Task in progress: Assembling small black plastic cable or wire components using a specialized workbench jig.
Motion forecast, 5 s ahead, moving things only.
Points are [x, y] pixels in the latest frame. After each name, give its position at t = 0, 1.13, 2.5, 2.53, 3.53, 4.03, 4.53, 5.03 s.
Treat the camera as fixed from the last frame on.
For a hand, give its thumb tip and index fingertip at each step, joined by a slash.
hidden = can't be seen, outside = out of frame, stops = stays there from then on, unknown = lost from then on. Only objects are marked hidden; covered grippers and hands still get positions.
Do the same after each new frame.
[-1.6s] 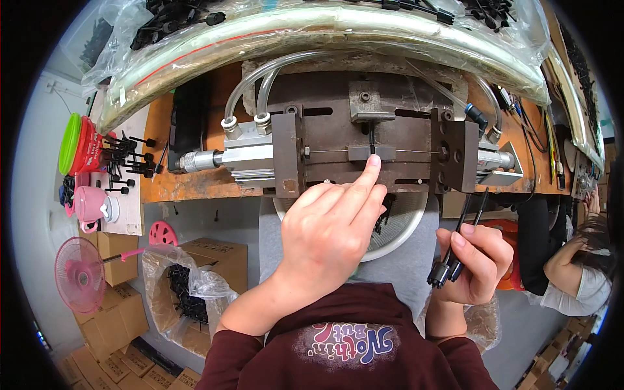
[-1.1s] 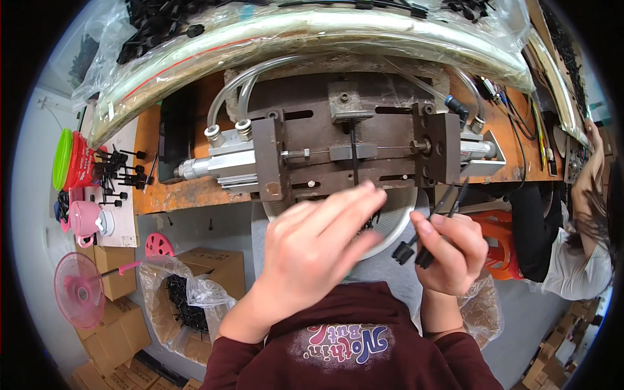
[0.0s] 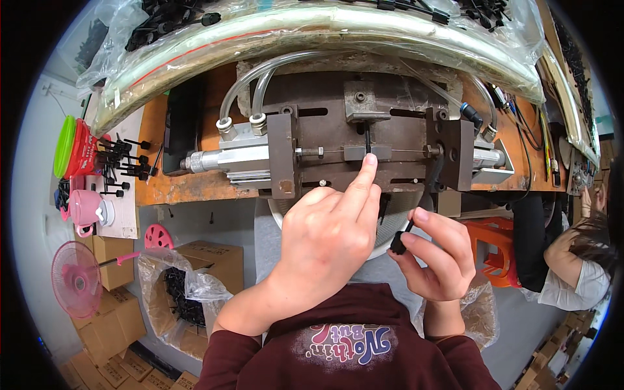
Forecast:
black plastic wand: [417, 209] [368, 163] hidden hidden hidden hidden hidden hidden
bunch of black plastic wands: hidden hidden [398, 2] [398, 3] outside outside outside outside
left hand: [363, 210]/[369, 192] [362, 292]/[366, 271] [368, 304]/[368, 290] [369, 304]/[369, 290] [368, 300]/[375, 279] [384, 280]/[388, 246] outside outside
right hand: [391, 245]/[405, 234] [400, 155]/[399, 121] [420, 10]/outside [420, 11]/outside outside unknown

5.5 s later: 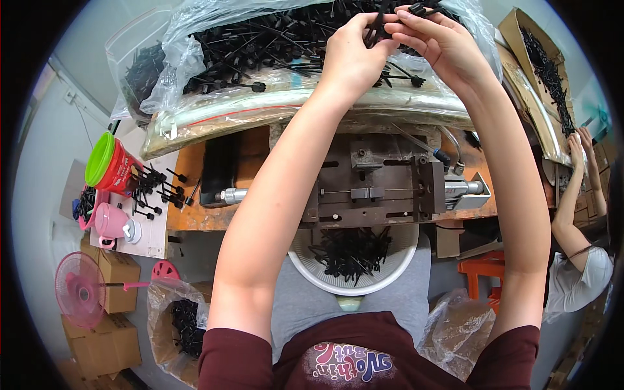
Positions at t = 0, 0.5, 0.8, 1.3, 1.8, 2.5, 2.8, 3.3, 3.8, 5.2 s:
bunch of black plastic wands: [390, 21] [396, 101] [392, 161] [363, 217] [330, 229] [324, 232] [326, 232] [328, 230] [317, 230] [309, 236]
black plastic wand: hidden hidden hidden hidden [374, 219] [368, 190] [369, 190] hidden hidden hidden
black plastic wand: hidden hidden hidden hidden hidden hidden hidden [377, 224] [368, 189] hidden
left hand: [401, 43]/[378, 19] [404, 115]/[404, 104] [386, 180]/[388, 157] [360, 215]/[376, 216] [337, 232]/[347, 236] [332, 236]/[339, 233] [335, 237]/[339, 231] [339, 237]/[347, 239] [316, 228]/[337, 239] [317, 222]/[334, 228]
right hand: [406, 12]/[401, 15] [434, 82]/[415, 73] [437, 118]/[422, 110] [378, 250]/[375, 225] [379, 251]/[376, 237] [378, 237]/[372, 224] [379, 239]/[374, 225] [380, 264]/[379, 244] [378, 240]/[374, 223] [368, 264]/[364, 243]

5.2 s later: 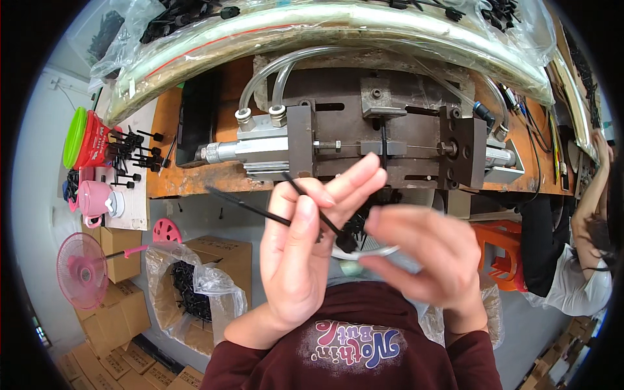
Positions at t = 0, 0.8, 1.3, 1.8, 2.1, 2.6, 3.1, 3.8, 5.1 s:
black plastic wand: hidden [317, 171] [208, 192] [234, 188] [253, 185] [291, 180] [291, 193] [357, 221] [356, 235]
left hand: [309, 197]/[334, 205] [314, 249]/[292, 164] [219, 220]/[208, 200] [204, 217]/[200, 185] [205, 207]/[210, 179] [281, 218]/[293, 207] [289, 231]/[298, 224] [349, 245]/[369, 243] [361, 254]/[369, 237]
right hand: [379, 247]/[376, 222] [394, 212]/[388, 192] outside outside/[299, 389] outside/[314, 384] outside outside [439, 288]/[434, 295] [452, 254]/[444, 274]

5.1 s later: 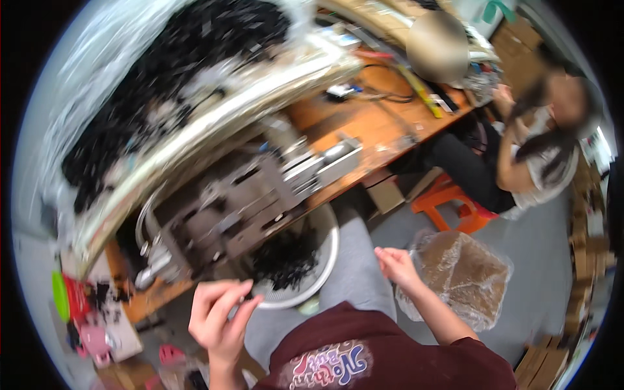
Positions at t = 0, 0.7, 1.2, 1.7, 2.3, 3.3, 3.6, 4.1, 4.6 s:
black plastic wand: [241, 288] [233, 219] [231, 219] hidden hidden hidden hidden hidden hidden
left hand: [259, 298]/[245, 285] [258, 257]/[247, 245] [256, 258]/[245, 246] [306, 294]/[301, 279] [270, 316]/[247, 303] [262, 325]/[263, 327] [261, 322]/[263, 323] [259, 330]/[262, 331] [264, 337]/[268, 338]
right hand: [377, 249]/[383, 268] [330, 284]/[342, 289] [330, 284]/[337, 287] [393, 262]/[400, 258] [382, 294]/[383, 294] [379, 272]/[378, 273] [381, 272]/[383, 275] [384, 275]/[384, 276] [388, 272]/[389, 273]

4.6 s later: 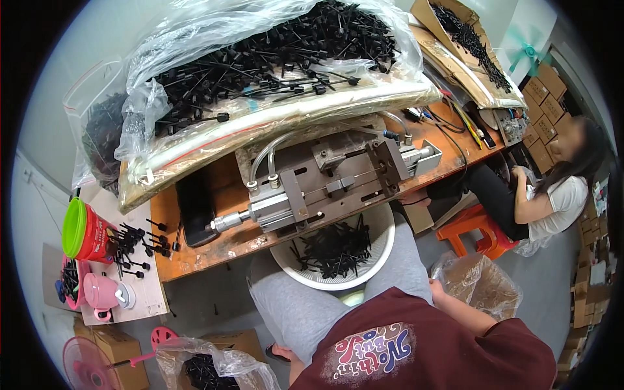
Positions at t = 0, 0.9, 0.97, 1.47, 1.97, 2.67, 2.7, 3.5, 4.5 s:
black plastic wand: hidden hidden hidden hidden hidden hidden hidden [285, 98] [341, 168]
left hand: [283, 334]/[286, 336] [286, 337]/[291, 340] [287, 337]/[292, 340] [264, 332]/[269, 336] [313, 287]/[308, 282] [347, 297]/[338, 288] [347, 296]/[339, 286] [361, 302]/[357, 294] [350, 240]/[337, 216]
right hand: [417, 282]/[416, 284] [417, 283]/[416, 284] [417, 282]/[416, 283] [424, 261]/[423, 261] [353, 286]/[346, 283] [348, 278]/[333, 258] [350, 278]/[334, 258] [285, 91]/[264, 80] [337, 175]/[342, 181]

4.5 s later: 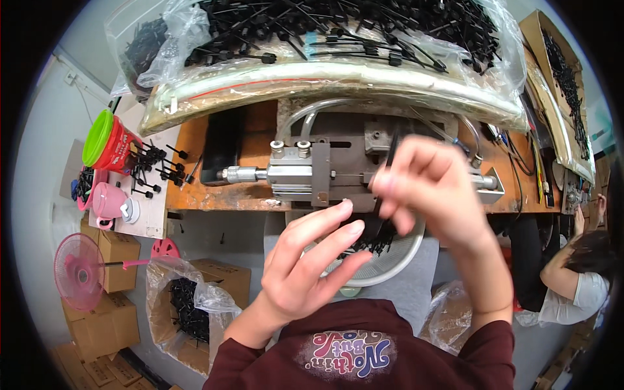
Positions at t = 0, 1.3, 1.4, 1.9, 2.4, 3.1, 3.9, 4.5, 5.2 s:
black plastic wand: hidden [183, 245] [159, 233] [160, 191] hidden hidden hidden hidden hidden
black plastic wand: hidden hidden hidden hidden hidden hidden hidden [381, 51] [411, 45]
left hand: [364, 252]/[358, 226] [188, 252]/[173, 250] [168, 235]/[152, 226] [165, 190]/[161, 188] [163, 186]/[156, 183] [244, 225]/[167, 225] [340, 35]/[350, 5] [357, 50]/[363, 37] [388, 47]/[391, 37]

